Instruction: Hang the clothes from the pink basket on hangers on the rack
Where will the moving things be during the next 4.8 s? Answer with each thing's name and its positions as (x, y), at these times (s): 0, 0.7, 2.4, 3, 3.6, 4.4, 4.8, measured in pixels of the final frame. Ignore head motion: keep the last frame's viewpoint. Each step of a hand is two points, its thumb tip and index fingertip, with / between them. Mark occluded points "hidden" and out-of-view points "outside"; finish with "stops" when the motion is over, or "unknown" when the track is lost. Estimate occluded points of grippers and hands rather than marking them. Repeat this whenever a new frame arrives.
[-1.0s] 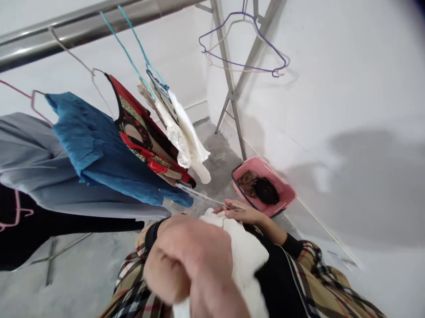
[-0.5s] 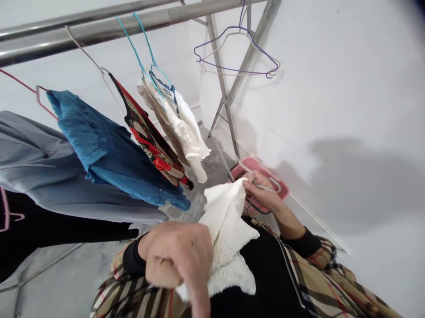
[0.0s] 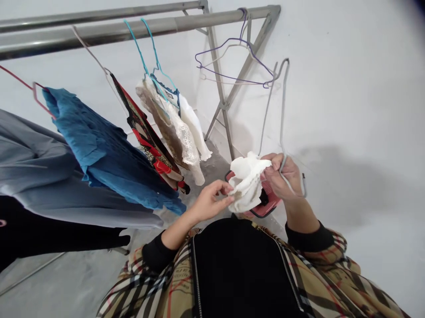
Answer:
white top: (247, 181) (240, 176) (221, 166) (242, 167) (244, 160) (213, 177) (228, 178)
grey wire hanger: (279, 124) (273, 125) (253, 174) (291, 118) (289, 124) (269, 166) (261, 182)
left hand: (235, 199)/(234, 192) (226, 155)/(229, 153) (230, 126)/(232, 127) (204, 147)/(212, 143) (209, 140)/(210, 139) (220, 151)/(219, 152) (235, 168)/(237, 166)
right hand: (265, 168)/(272, 170) (273, 144)/(283, 149) (237, 170)/(241, 168) (279, 138)/(285, 139) (287, 137)/(292, 140) unknown

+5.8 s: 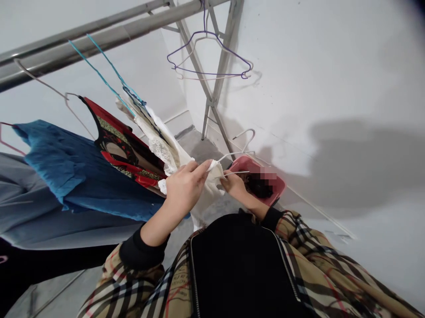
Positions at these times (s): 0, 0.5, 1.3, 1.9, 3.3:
white top: (209, 190) (211, 185) (213, 184) (218, 187) (181, 100)
grey wire hanger: (234, 159) (218, 160) (210, 164) (208, 167) (157, 33)
left hand: (206, 171)/(210, 162) (188, 174)/(190, 166) (180, 179)/(182, 173) (181, 183)/(183, 176) (191, 203)/(192, 196)
right hand: (221, 180)/(220, 178) (241, 172)/(239, 174) unknown

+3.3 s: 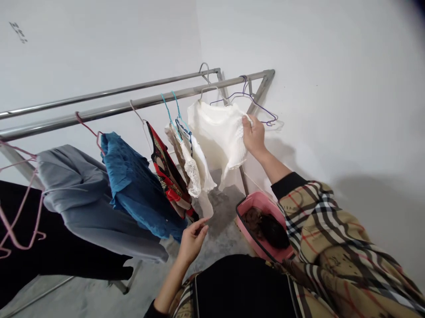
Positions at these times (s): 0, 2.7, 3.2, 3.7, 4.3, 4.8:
white top: (219, 134) (214, 145) stops
grey wire hanger: (214, 93) hidden (203, 107) stops
khaki shirt: (252, 221) (259, 218) (242, 204) (216, 206) (199, 228) (187, 234)
left hand: (208, 226)/(209, 219) (245, 216)/(246, 223) (223, 196)/(220, 195) (200, 212)/(195, 212) (192, 213)/(192, 220) (174, 192)/(181, 192)
right hand: (245, 116)/(240, 121) (275, 210)/(275, 224) (270, 194)/(265, 195) (237, 184)/(235, 184) (209, 207)/(208, 198) (201, 230)/(198, 219)

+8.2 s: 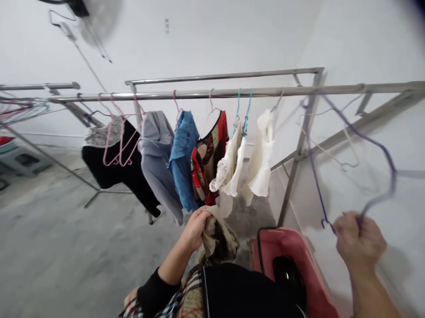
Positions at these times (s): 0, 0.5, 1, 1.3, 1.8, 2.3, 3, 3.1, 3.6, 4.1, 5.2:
khaki shirt: (219, 237) (205, 228) (206, 225) (216, 233) (223, 231) (227, 232) (234, 235) (234, 234) (235, 235) (237, 234) (243, 236)
purple hanger: hidden hidden (256, 241) (244, 234) (249, 214) (262, 223) (242, 214) (241, 213) (236, 224) (231, 220) (225, 228)
left hand: (213, 214)/(214, 212) (201, 201)/(203, 199) (202, 201)/(203, 201) (219, 216)/(221, 211) (212, 215)/(219, 207) (213, 220)/(221, 212) (202, 220)/(204, 216) (201, 219)/(203, 215) (207, 224)/(210, 222) (203, 222)/(205, 220) (209, 235)/(212, 230)

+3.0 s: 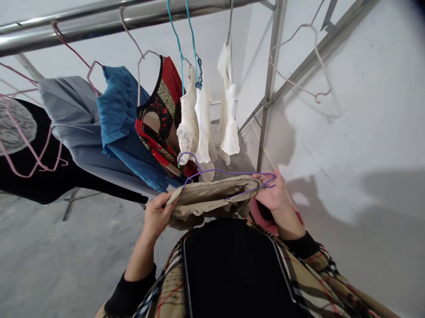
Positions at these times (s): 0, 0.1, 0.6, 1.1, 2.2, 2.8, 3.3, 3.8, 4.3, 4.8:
khaki shirt: (212, 200) (212, 199) (213, 200) (215, 198) (221, 197) (211, 199) (215, 193) (213, 196) stops
purple hanger: (216, 178) (216, 178) (212, 190) (205, 188) (203, 197) (200, 186) (196, 182) (185, 180) (183, 180) (195, 183)
left hand: (177, 198)/(179, 193) (176, 197)/(179, 192) (181, 202)/(186, 197) (177, 201)/(180, 197) (190, 208)/(193, 202) (181, 192)/(184, 188) (173, 187)/(175, 184) (172, 187)/(176, 182) (169, 183)/(172, 178) (180, 184)/(184, 180)
right hand: (276, 168)/(257, 177) (274, 169)/(255, 179) (250, 176)/(250, 174) (249, 177)/(247, 170) (256, 169)/(254, 163) (247, 190)/(239, 177) (260, 181)/(256, 179) (262, 194)/(254, 184) (256, 186)/(250, 180) (251, 192)/(242, 181)

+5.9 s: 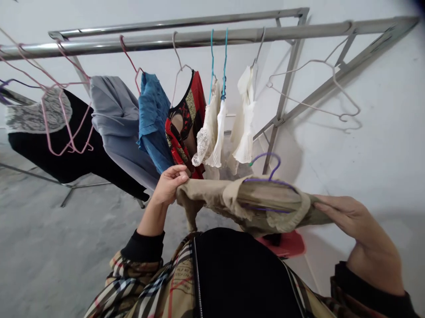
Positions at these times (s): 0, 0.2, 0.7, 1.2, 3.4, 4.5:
khaki shirt: (249, 205) (264, 211) (308, 174) (272, 108) hidden hidden
purple hanger: (269, 188) (283, 192) (336, 105) (291, 41) hidden hidden
pale pink wire hanger: (315, 87) (315, 87) (315, 87) (315, 87) (96, 152) outside
pair of pink hangers: (65, 119) (65, 119) (65, 119) (65, 119) hidden outside
left hand: (188, 176)/(187, 168) (202, 180)/(200, 171) (203, 203)/(203, 199) (206, 205)/(205, 201) unknown
right hand: (314, 206)/(304, 201) (337, 211)/(326, 205) (375, 151)/(371, 142) (299, 90)/(292, 94) (134, 202)/(142, 197) outside

